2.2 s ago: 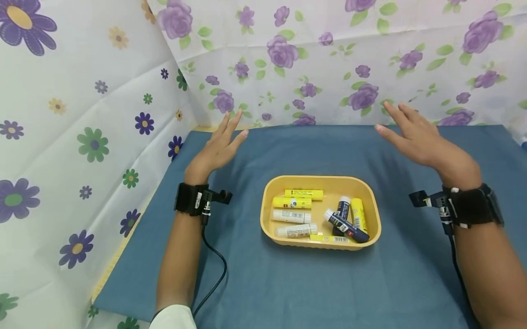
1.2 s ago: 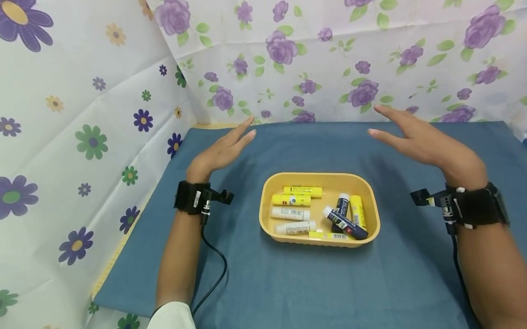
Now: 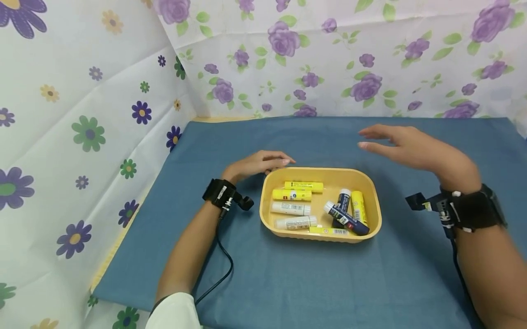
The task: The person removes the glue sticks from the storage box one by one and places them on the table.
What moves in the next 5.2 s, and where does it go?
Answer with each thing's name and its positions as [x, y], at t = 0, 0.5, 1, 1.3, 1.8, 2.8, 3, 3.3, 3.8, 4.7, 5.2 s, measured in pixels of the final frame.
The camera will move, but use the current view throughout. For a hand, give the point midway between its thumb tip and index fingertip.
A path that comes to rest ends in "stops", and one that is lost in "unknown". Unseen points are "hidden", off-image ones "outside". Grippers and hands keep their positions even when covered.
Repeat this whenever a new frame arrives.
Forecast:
dark blue glue stick: [347, 218] [347, 218] [347, 218] [347, 218] [347, 218] [334, 192] [342, 185] [352, 174] [358, 172] [380, 163] [400, 156]
right hand: [354, 141] [344, 150] [326, 165] [321, 174] [327, 205] [319, 195] [328, 190] [337, 182] [344, 175] [365, 168] [382, 163]

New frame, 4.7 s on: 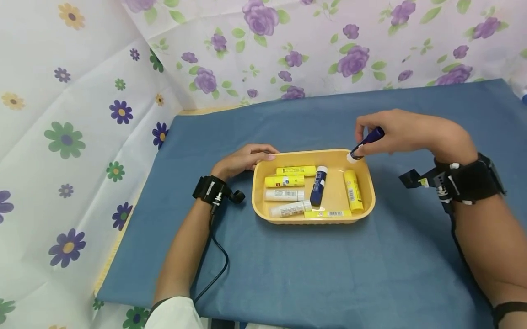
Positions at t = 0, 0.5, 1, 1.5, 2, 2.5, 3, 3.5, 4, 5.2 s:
dark blue glue stick: [366, 143] [382, 135] [396, 132] [396, 129] [400, 130] [403, 134] [409, 133] [403, 135] stops
right hand: [352, 150] [370, 142] [383, 140] [388, 136] [391, 137] [395, 140] [397, 139] [396, 126] [371, 122] [355, 134]

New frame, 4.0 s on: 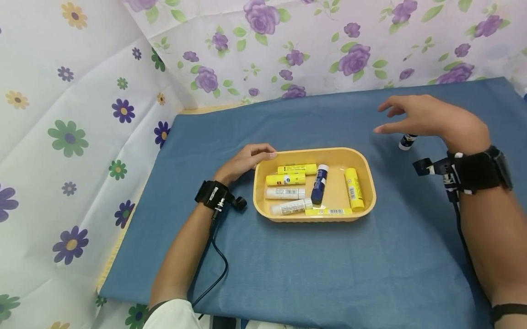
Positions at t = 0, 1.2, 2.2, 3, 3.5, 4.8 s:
right hand: [372, 121] [355, 132] [349, 141] [345, 143] [344, 143] [315, 183]

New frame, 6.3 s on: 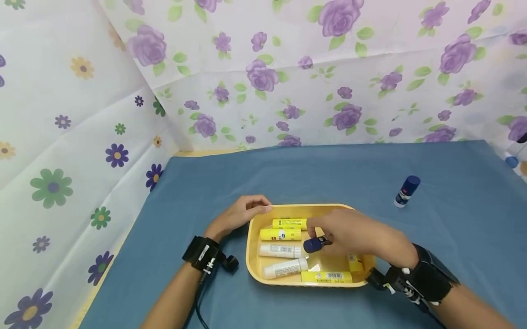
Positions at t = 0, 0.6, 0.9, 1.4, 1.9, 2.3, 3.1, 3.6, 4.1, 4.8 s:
dark blue glue stick: [319, 243] [323, 228] [330, 218] [348, 205] [362, 202] [374, 199] [391, 199] [416, 204] [419, 211] [423, 215]
right hand: [311, 245] [317, 231] [323, 220] [341, 205] [355, 198] [364, 197] [376, 192] [401, 195] [404, 201] [410, 206]

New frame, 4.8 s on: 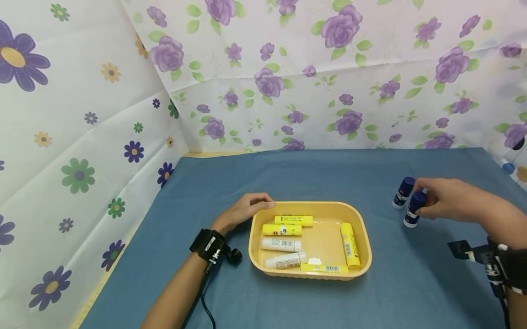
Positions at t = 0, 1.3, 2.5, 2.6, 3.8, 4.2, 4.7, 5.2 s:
dark blue glue stick: [415, 208] [420, 221] stops
right hand: [406, 205] [412, 206] [380, 195] [375, 197] [318, 220] [304, 226] [299, 232] [294, 231]

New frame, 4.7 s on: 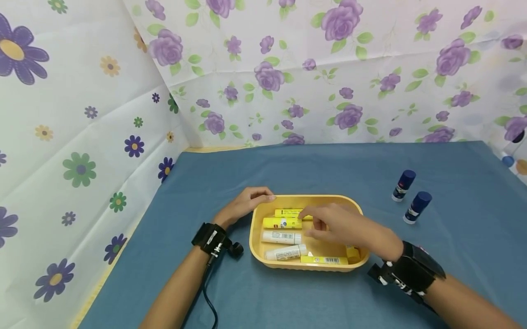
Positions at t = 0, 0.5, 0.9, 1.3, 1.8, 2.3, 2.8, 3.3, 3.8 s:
yellow glue stick: [282, 223] [282, 223] [282, 223] [282, 226] [288, 225] [299, 219] [322, 211] [348, 193] [355, 190]
right hand: [298, 225] [294, 225] [292, 225] [294, 226] [300, 227] [302, 214] [321, 202] [346, 183] [354, 181]

